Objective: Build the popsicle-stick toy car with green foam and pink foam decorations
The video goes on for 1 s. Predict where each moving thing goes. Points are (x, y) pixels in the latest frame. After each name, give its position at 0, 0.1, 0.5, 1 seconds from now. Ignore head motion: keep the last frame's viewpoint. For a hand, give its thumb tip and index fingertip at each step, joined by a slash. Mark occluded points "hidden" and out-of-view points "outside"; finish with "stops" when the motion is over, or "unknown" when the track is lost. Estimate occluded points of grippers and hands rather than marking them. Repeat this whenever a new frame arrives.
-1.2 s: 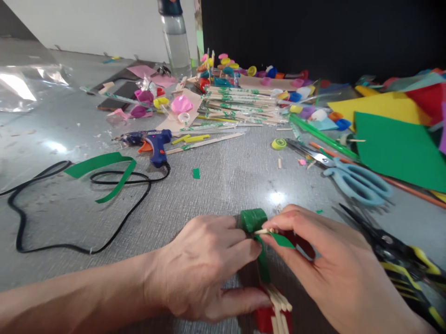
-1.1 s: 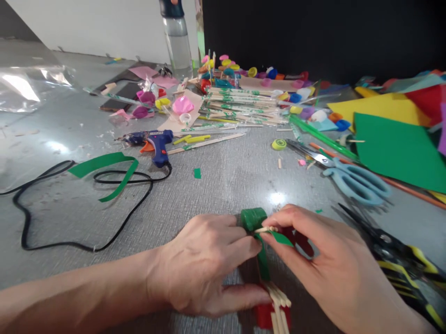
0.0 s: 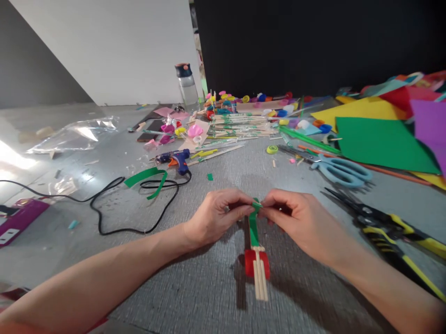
left hand: (254, 210)/(257, 209) (254, 209)/(255, 211) (250, 211)/(249, 214) (252, 210)/(247, 217)

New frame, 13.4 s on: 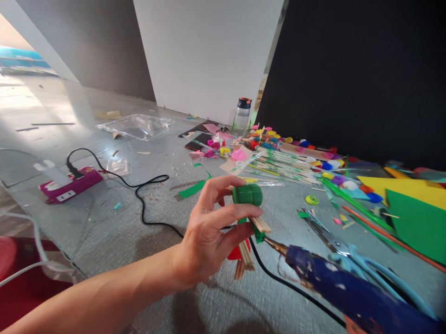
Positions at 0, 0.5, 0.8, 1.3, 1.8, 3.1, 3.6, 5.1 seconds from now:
popsicle-stick toy car with green and red wheels: (245, 237) (244, 236) (249, 246) (254, 264) (245, 261) (260, 283) (261, 281) (264, 274)
dark blue hot glue gun: hidden hidden hidden (289, 208) (225, 174) (232, 176) stops
left hand: (254, 222)/(263, 213) (255, 223)/(264, 215) (263, 228)/(267, 225) (269, 248)/(279, 245) (266, 238)/(269, 232) (278, 263)/(284, 264) (276, 258)/(284, 257) (267, 241)/(268, 250)

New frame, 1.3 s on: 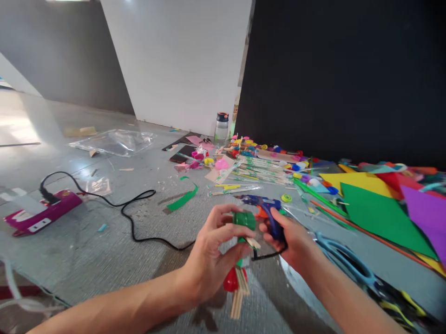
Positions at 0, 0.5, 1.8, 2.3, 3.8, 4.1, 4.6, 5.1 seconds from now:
popsicle-stick toy car with green and red wheels: (240, 260) (232, 257) (246, 275) (248, 274) (252, 269) (251, 269) (249, 267) (241, 260)
dark blue hot glue gun: (268, 209) (211, 185) (218, 186) stops
left hand: (252, 245)/(259, 240) (247, 235)/(249, 231) (259, 256)/(263, 256) (258, 252)/(264, 250) (252, 241)/(254, 248) (252, 241)/(252, 250) (252, 239)/(252, 247) (240, 233)/(249, 228)
right hand: (267, 207)/(259, 215) (209, 186)/(211, 187) (267, 260)/(262, 260) (265, 254)/(262, 252) (257, 242)/(256, 252) (257, 238)/(259, 253) (259, 239)/(258, 253) (271, 232)/(267, 244)

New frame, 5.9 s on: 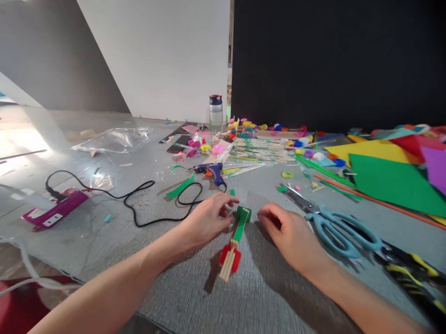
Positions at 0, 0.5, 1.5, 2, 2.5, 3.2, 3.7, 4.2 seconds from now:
popsicle-stick toy car with green and red wheels: (237, 237) (236, 240) (271, 229) (268, 224) (267, 232) stops
left hand: (227, 218)/(242, 205) (232, 224)/(251, 215) (243, 227)/(249, 215) (244, 214)/(242, 201) (229, 194)/(232, 197) (234, 200)/(237, 204) (230, 193)/(232, 199) (208, 175)/(212, 185)
right hand: (261, 217)/(260, 221) (257, 235)/(261, 250) (292, 245)/(290, 233) (311, 231)/(310, 220) (387, 201)/(373, 211) (296, 190)/(305, 195) (285, 183)/(292, 186) (382, 191)/(386, 207)

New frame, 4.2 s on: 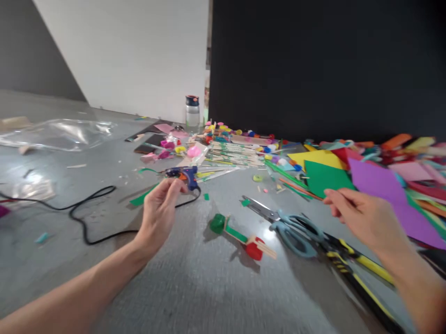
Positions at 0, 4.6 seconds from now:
left hand: (182, 183)/(186, 193) (272, 171)/(270, 166)
right hand: (329, 196)/(332, 208) (335, 212)/(326, 216)

